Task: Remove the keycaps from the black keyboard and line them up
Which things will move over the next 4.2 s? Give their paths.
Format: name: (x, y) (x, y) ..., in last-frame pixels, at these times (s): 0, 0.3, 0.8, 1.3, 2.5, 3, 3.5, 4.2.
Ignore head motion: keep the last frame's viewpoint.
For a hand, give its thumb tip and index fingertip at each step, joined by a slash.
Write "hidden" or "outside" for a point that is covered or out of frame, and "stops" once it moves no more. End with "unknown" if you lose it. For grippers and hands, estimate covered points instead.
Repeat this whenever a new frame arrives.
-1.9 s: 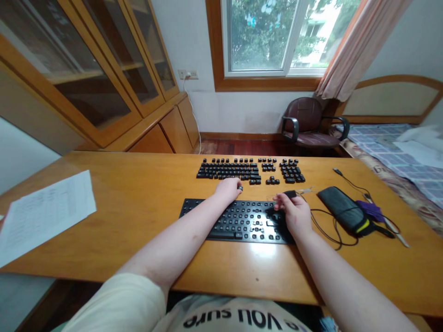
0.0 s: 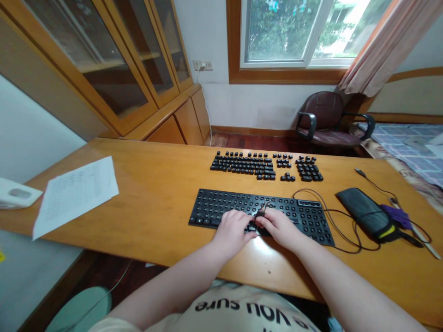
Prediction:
wire keycap puller with black handle: (262, 212) (255, 230) (261, 219) (268, 215) (271, 220) (269, 218) (268, 217) (270, 210)
left hand: (256, 237)/(253, 223) (255, 233)/(253, 226) (257, 234)/(254, 224) (254, 226)/(256, 217) (254, 231)/(261, 223) (254, 231)/(258, 212) (255, 229)/(257, 211) (260, 237)/(258, 224)
right hand: (257, 218)/(257, 226) (254, 232)/(250, 234) (259, 222)/(254, 226) (264, 216)/(257, 219) (263, 224)/(255, 226) (264, 221)/(256, 224) (264, 218)/(256, 221) (267, 214)/(261, 219)

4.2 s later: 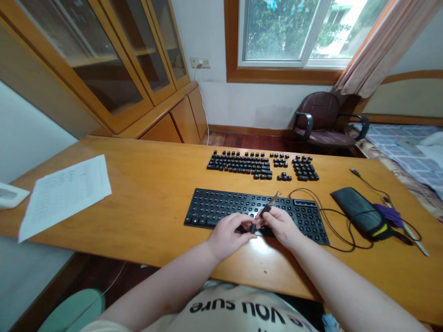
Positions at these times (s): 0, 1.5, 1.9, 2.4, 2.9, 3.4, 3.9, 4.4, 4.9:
black keyboard: (255, 214) (255, 214) (255, 214) (255, 214) (255, 214) (255, 214) (261, 215) (266, 217) (266, 217)
wire keycap puller with black handle: (266, 209) (288, 194) (288, 193) (287, 193) (287, 193) (286, 194) (266, 210) (261, 212) (257, 226)
small black keycap: (252, 228) (245, 189) (250, 175) stops
left hand: (256, 237)/(254, 223) (248, 192)/(252, 188) (250, 177)/(253, 174) (248, 180)/(248, 176) (249, 179)/(249, 175) (250, 173)/(246, 167) (214, 209)/(203, 192) (246, 238)/(248, 226) (252, 235)/(253, 226)
right hand: (263, 214)/(257, 219) (286, 195)/(279, 198) (285, 194)/(278, 198) (286, 194)/(279, 197) (286, 194)/(279, 198) (285, 195)/(277, 198) (260, 215)/(262, 213) (256, 218)/(259, 220) (256, 232)/(251, 231)

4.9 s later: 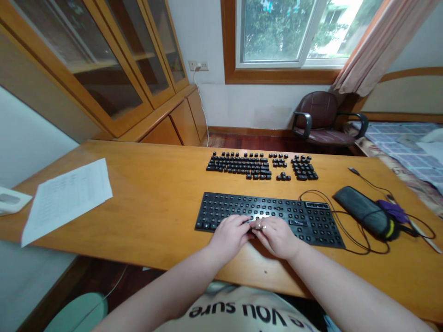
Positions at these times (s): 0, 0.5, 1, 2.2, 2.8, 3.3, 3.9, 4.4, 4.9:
wire keycap puller with black handle: (257, 226) (268, 214) (269, 213) (265, 226) (261, 225) (268, 219) (285, 200) stops
long black spacebar keycap: (236, 226) (236, 226) (236, 226) (236, 226) (242, 229) (244, 227) (223, 182) (237, 177) (238, 178)
left hand: (252, 235)/(254, 226) (253, 237)/(254, 227) (252, 238)/(251, 228) (251, 237)/(252, 228) (251, 235)/(253, 226) (250, 233)/(251, 222) (225, 186)/(226, 178) (236, 179)/(237, 176) (235, 177)/(236, 175)
right hand: (256, 232)/(251, 231) (263, 215)/(264, 212) (261, 212)/(266, 212) (257, 226)/(256, 231) (256, 231)/(253, 229) (261, 224)/(259, 220) (279, 203)/(278, 198) stops

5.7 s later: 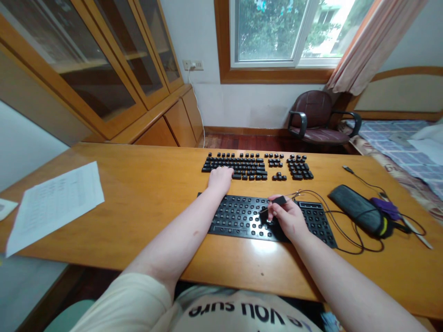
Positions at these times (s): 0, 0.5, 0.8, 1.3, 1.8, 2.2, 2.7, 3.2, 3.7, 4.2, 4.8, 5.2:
wire keycap puller with black handle: (278, 201) (278, 202) (268, 208) (219, 215) (211, 225) (219, 217) (223, 213) (229, 204) (229, 207) (230, 207) (230, 212) (230, 213)
left hand: (230, 177)/(232, 176) (208, 189)/(203, 178) (207, 235)/(203, 203) (215, 240)/(216, 224) (215, 236)/(215, 229) (215, 237)/(216, 228) (216, 234)/(218, 224) (219, 229)/(217, 219) (217, 227)/(220, 218) (216, 223)/(218, 216) (224, 228)/(223, 217) (224, 233)/(227, 225)
right hand: (272, 204)/(271, 199) (274, 204)/(269, 200) (262, 211)/(259, 207) (215, 218)/(216, 222) (209, 230)/(209, 233) (215, 223)/(213, 227) (219, 218)/(218, 224) (227, 208)/(225, 210) (225, 211)/(224, 213) (227, 210)/(225, 212) (226, 214)/(222, 218) (226, 216)/(223, 221)

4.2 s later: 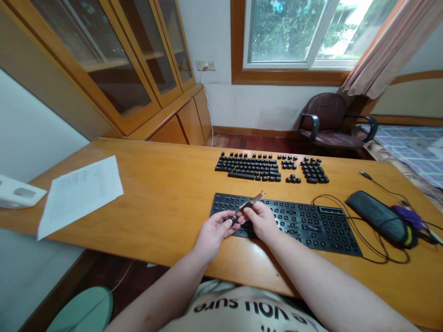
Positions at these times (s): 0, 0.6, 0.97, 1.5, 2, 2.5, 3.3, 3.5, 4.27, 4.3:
small black keycap: (233, 220) (233, 221) (234, 224) (234, 225) (235, 230) (233, 227) (219, 171) (222, 173) stops
left hand: (233, 220)/(233, 214) (240, 226)/(239, 215) (241, 231)/(243, 224) (233, 224)/(235, 219) (234, 227)/(234, 223) (231, 222)/(230, 218) (220, 174)/(221, 169) (222, 176)/(223, 172) stops
right hand: (244, 208)/(241, 210) (242, 212)/(238, 216) (243, 214)/(239, 219) (247, 212)/(242, 213) (249, 214)/(243, 215) (249, 215)/(243, 216) (251, 204)/(246, 207) stops

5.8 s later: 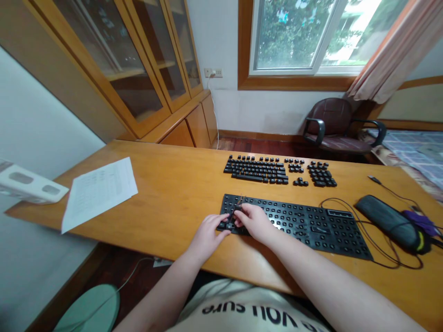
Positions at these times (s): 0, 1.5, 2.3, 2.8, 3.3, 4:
wire keycap puller with black handle: (237, 209) (244, 205) (243, 207) (245, 203) (243, 205) (242, 206)
left hand: (229, 232)/(230, 216) (231, 225)/(230, 214) (236, 227)/(237, 218) (236, 230)/(235, 221) (234, 230)/(233, 222) (234, 234)/(233, 229)
right hand: (234, 213)/(236, 219) (241, 208)/(238, 210) (241, 210)/(237, 214) (245, 206)/(241, 211) (243, 207)/(239, 212) (241, 209)/(237, 213)

